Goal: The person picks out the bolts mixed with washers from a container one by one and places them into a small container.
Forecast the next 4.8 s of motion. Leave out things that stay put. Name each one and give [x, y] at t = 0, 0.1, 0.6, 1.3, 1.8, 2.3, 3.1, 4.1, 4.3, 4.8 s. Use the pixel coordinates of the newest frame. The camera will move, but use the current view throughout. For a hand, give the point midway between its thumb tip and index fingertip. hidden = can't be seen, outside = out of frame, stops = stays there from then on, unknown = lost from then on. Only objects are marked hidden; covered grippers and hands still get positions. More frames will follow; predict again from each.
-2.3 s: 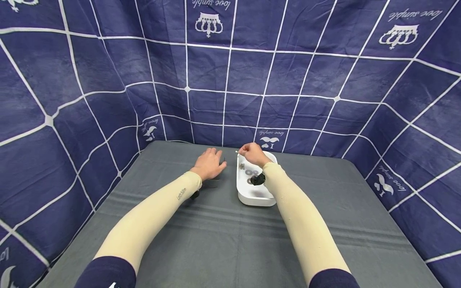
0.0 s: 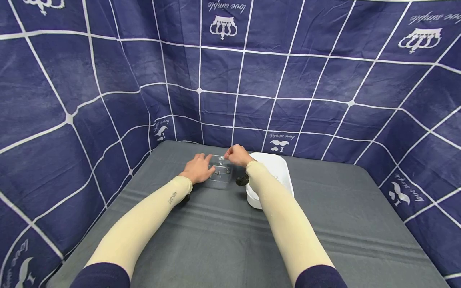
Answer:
left hand: [209, 161] [210, 162] [210, 161] [210, 161] [218, 159] [227, 159] [243, 158] [249, 162] stops
right hand: [222, 158] [222, 159] [222, 160] [235, 157] [244, 158] [250, 161] [254, 165] [255, 169] stops

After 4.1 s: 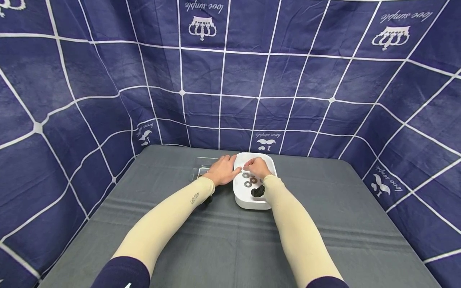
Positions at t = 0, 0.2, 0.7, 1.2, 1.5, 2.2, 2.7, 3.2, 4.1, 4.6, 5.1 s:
small silver bolt: hidden hidden hidden hidden hidden [242, 169] [242, 169] [243, 168] [245, 163] [243, 158] [237, 156]
left hand: [235, 162] [235, 163] [235, 164] [235, 164] [235, 164] [235, 164] [235, 164] [235, 165] [234, 163] [227, 161] [219, 160]
right hand: [242, 169] [241, 171] [240, 172] [240, 172] [241, 172] [243, 172] [244, 172] [245, 172] [247, 166] [244, 161] [238, 159]

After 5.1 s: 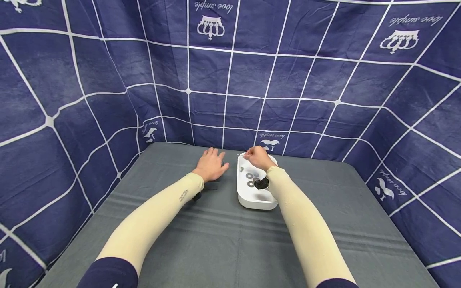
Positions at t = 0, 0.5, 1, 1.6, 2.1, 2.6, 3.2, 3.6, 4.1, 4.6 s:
small silver bolt: [241, 155] [233, 154] [227, 155] [220, 156] [215, 157] [212, 160] hidden hidden hidden hidden
left hand: [224, 159] [216, 158] [208, 159] [199, 160] [198, 162] [199, 161] [198, 161] [200, 160] [207, 160] [218, 160]
right hand: [242, 158] [235, 157] [229, 157] [222, 157] [216, 158] [214, 161] [216, 161] [225, 159] [233, 159] [239, 161]

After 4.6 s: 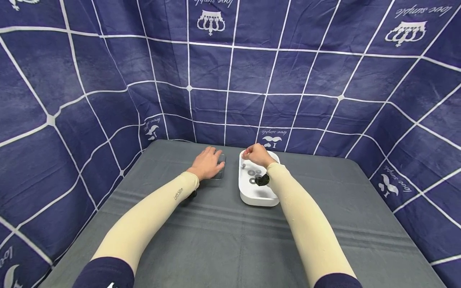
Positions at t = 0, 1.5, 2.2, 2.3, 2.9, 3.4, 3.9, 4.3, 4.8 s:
left hand: [219, 157] [242, 161] stops
right hand: [241, 158] [254, 163] [249, 164] [248, 164] [243, 166] [243, 166] [243, 168] [244, 170] [247, 170]

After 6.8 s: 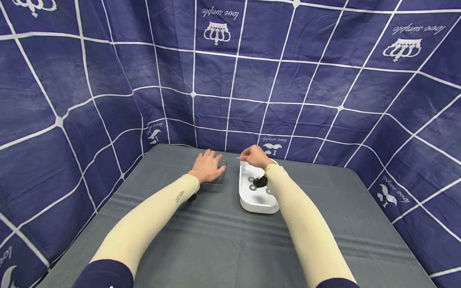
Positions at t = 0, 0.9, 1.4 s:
small silver bolt: [238, 158] [220, 160] [213, 162]
left hand: [220, 162] [202, 165] [199, 165]
right hand: [238, 160] [221, 162] [213, 165]

